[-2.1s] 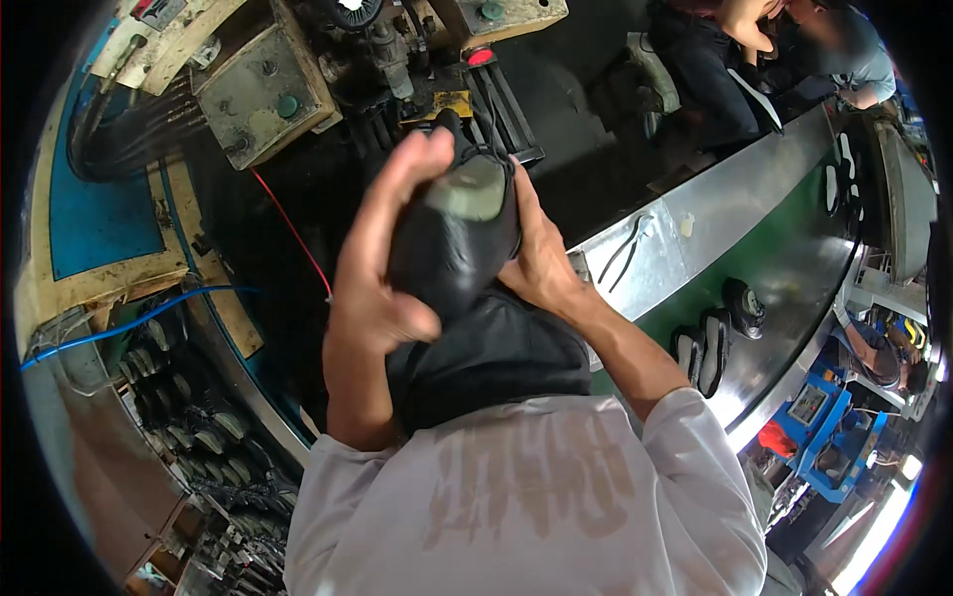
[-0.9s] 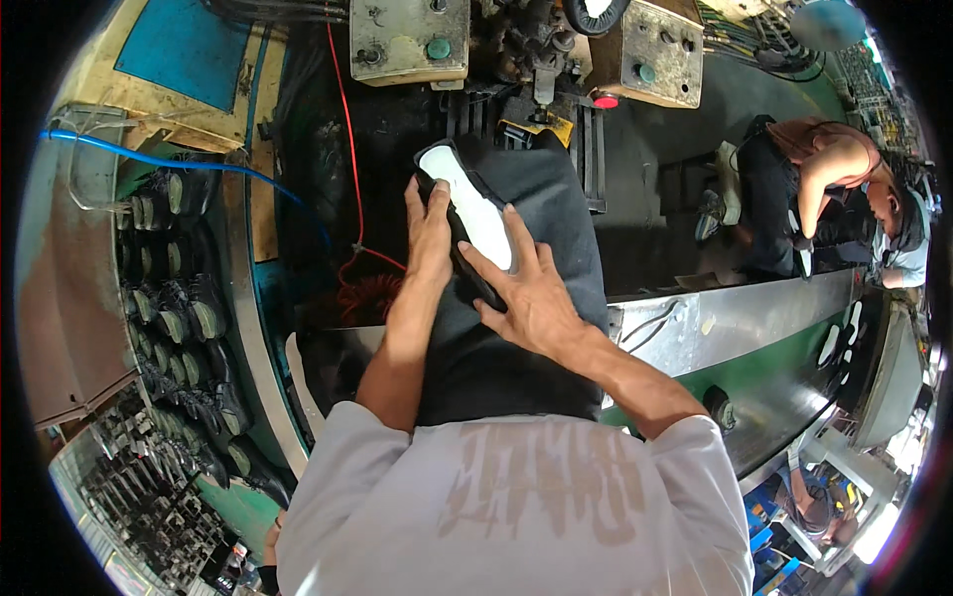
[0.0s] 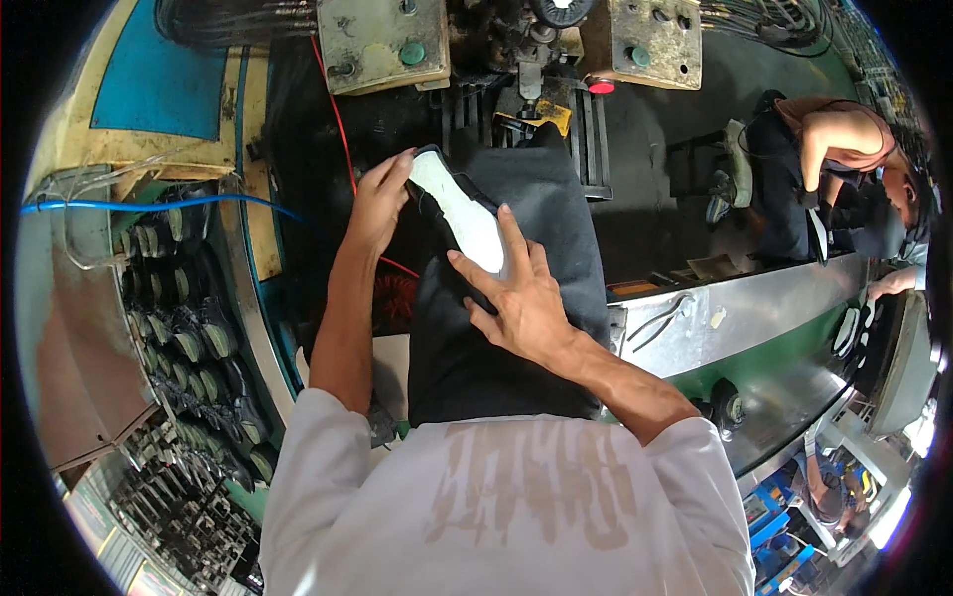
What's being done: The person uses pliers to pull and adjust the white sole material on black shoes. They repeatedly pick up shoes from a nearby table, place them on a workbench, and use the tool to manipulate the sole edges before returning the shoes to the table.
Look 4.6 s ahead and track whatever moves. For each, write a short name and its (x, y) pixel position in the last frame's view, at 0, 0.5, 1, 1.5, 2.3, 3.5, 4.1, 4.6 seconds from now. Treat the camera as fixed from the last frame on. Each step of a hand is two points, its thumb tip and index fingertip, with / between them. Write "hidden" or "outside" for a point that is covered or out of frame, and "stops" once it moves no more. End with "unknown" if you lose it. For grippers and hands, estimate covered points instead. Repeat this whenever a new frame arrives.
black shoe with white insole: (460, 221) (598, 173) outside outside outside hidden hidden hidden
black shoe with white insole: (563, 9) (563, 9) outside (364, 180) (445, 197) (510, 254) (514, 261) (517, 261)
metal lasting pliers: (660, 320) (660, 320) (660, 320) hidden hidden (663, 323) (674, 278) (599, 202)
left hand: (405, 157)/(417, 151) outside outside (320, 207)/(344, 173) (414, 218)/(421, 169) (514, 291)/(484, 227) (536, 213)/(518, 166) (536, 216)/(519, 168)
right hand: (476, 305)/(454, 259) (575, 272)/(589, 217) (606, 20)/outside outside outside (648, 322)/(669, 330) (664, 275)/(645, 268) (588, 248)/(601, 258)

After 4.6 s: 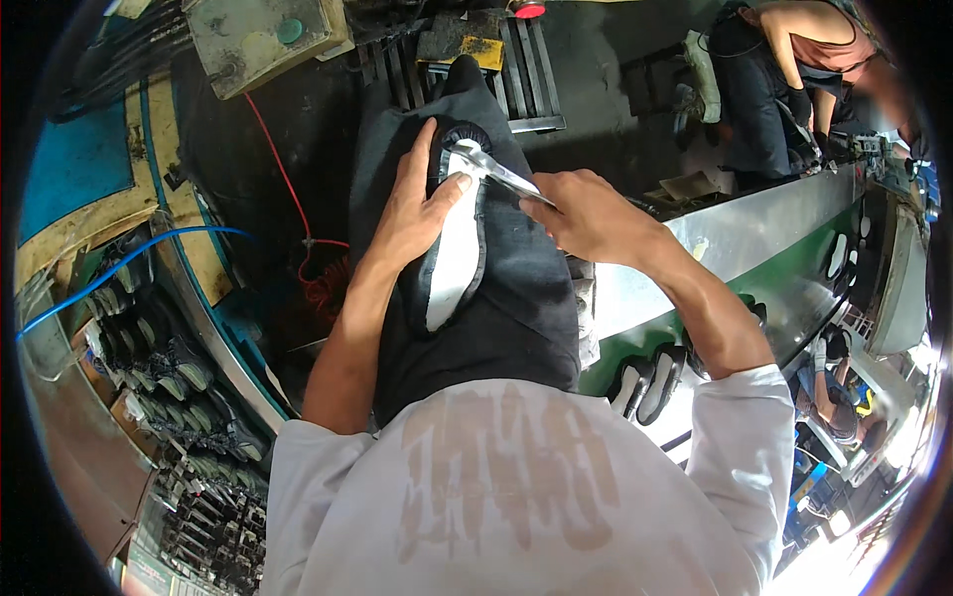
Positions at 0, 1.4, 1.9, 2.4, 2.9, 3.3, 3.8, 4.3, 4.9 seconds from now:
black shoe with white insole: (451, 231) (453, 231) (454, 224) (451, 228) (457, 212) (461, 214) (467, 230) (602, 277) (596, 276)
metal lasting pliers: (499, 173) (497, 171) (501, 165) (492, 151) (603, 96) (569, 88) (548, 157) (702, 301) (663, 292)
left hand: (461, 177)/(431, 125) (465, 177)/(433, 122) (458, 147)/(435, 114) (465, 165)/(432, 117) (464, 227)/(415, 173) (471, 265)/(413, 201) (457, 271)/(429, 186) (601, 288)/(617, 246) (594, 284)/(605, 250)
right hand: (527, 205)/(546, 212) (503, 197)/(516, 201) (525, 191)/(539, 191) (511, 175)/(526, 170) (548, 160)/(558, 141) (540, 145)/(551, 126) (563, 189)/(571, 180) (700, 324)/(670, 323) (674, 311)/(641, 315)

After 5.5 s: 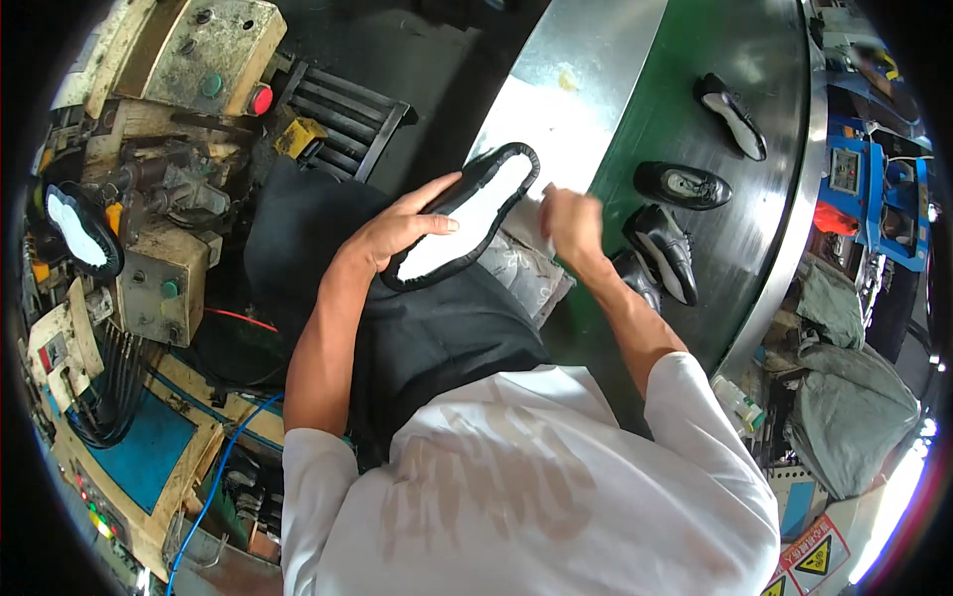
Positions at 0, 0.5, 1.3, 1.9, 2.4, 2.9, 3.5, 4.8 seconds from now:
black shoe with white insole: (463, 218) (461, 213) (267, 347) (427, 500) (460, 525) hidden hidden hidden
black shoe with white insole: (636, 279) (636, 279) (636, 279) (636, 279) (636, 279) (636, 279) (619, 312) (346, 306)
metal lasting pliers: (550, 166) (557, 170) hidden hidden hidden (540, 197) stops
left hand: (454, 232)/(461, 185) (454, 248)/(447, 184) (356, 382)/(289, 365) (435, 498)/(424, 516) (494, 516)/(468, 519) (361, 492)/(352, 484) (326, 283)/(333, 257) (272, 262)/(263, 251)
right hand: (575, 171)/(554, 197) (549, 194)/(558, 205) (251, 344)/(232, 270) (296, 415)/(291, 404) (280, 350)/(286, 329) (467, 100)/(465, 89) (615, 343)/(645, 314) (362, 312)/(353, 251)

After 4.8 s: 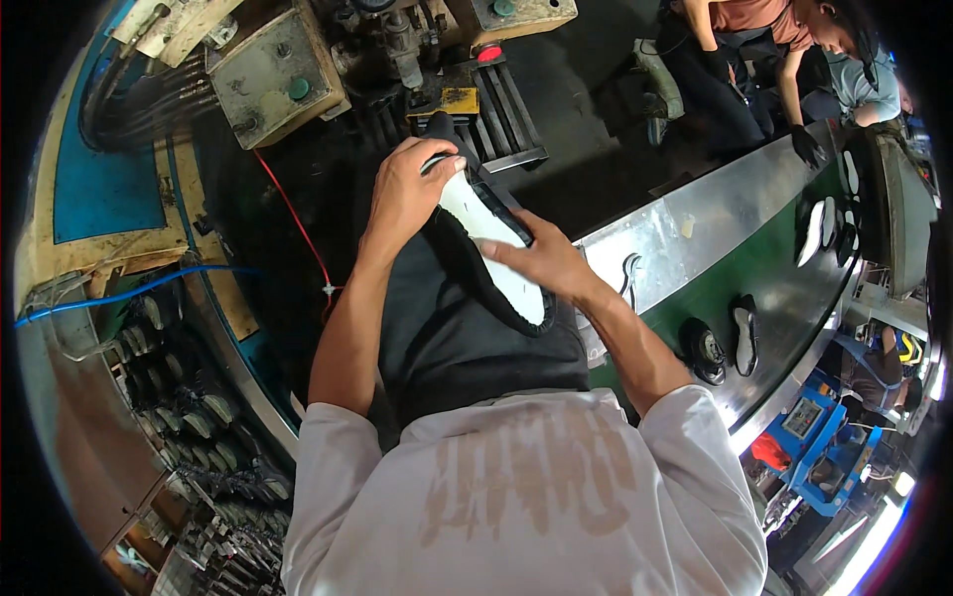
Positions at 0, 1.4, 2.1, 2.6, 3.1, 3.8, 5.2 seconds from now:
black shoe with white insole: hidden outside (247, 199) (314, 229) (319, 149) (298, 126) (306, 507)
black shoe with white insole: (488, 246) (521, 12) outside outside outside hidden hidden
left hand: (454, 162)/(450, 147) outside (241, 208)/(256, 168) (296, 248)/(309, 212) (305, 190)/(304, 157) (332, 181)/(271, 145) (322, 516)/(321, 517)
right hand: (487, 262)/(503, 217) (526, 143)/(520, 76) (359, 3)/outside (344, 10)/outside outside (291, 33)/outside (360, 275)/(350, 265)

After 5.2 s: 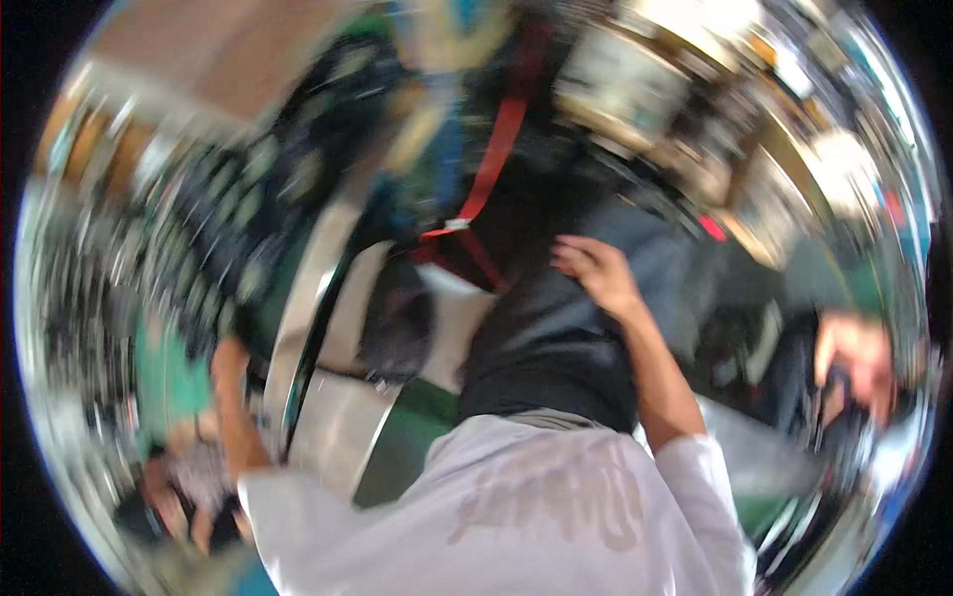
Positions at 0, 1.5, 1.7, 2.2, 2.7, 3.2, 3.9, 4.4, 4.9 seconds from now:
black shoe with white insole: hidden (677, 442) (703, 356) (666, 313) (691, 287) (678, 317) (692, 291) (672, 285) (672, 283)
left hand: (241, 347)/(238, 345) (714, 417)/(723, 399) (742, 327)/(741, 306) (696, 262)/(722, 237) (693, 262)/(718, 224) (672, 367)/(730, 288) (702, 336)/(746, 259) (682, 236)/(683, 214) (671, 226)/(671, 224)
right hand: (566, 253)/(559, 240) (666, 444)/(655, 452) (692, 365)/(689, 375) (643, 334)/(652, 329) (664, 328)/(689, 308) (643, 315)/(709, 298) (658, 314)/(709, 284) (633, 337)/(663, 297) (642, 334)/(663, 297)

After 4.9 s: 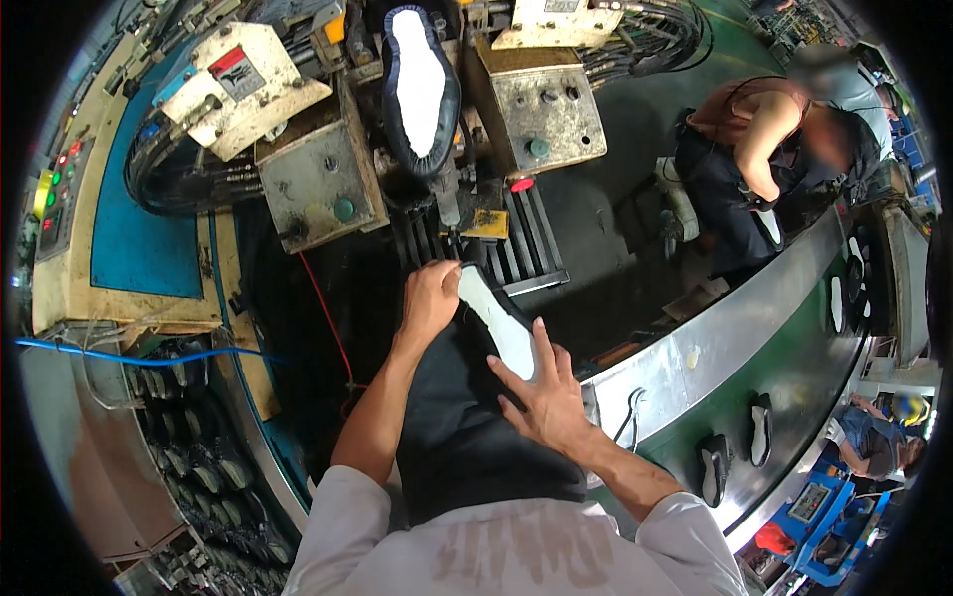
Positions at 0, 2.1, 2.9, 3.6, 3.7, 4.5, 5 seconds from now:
black shoe with white insole: (417, 89) (400, 291) (413, 332) (325, 564) (327, 572) hidden hidden
left hand: (455, 270)/(457, 264) (376, 310)/(348, 260) (391, 370)/(342, 323) (353, 571)/(321, 580) (364, 583)/(330, 583) (479, 370)/(500, 341) (564, 389)/(584, 374)
right hand: (506, 403)/(492, 364) (370, 69)/(374, 16) (354, 295)/(372, 239) (370, 383)/(366, 366) (367, 388)/(365, 372) (731, 482)/(736, 479) (634, 501)/(659, 493)

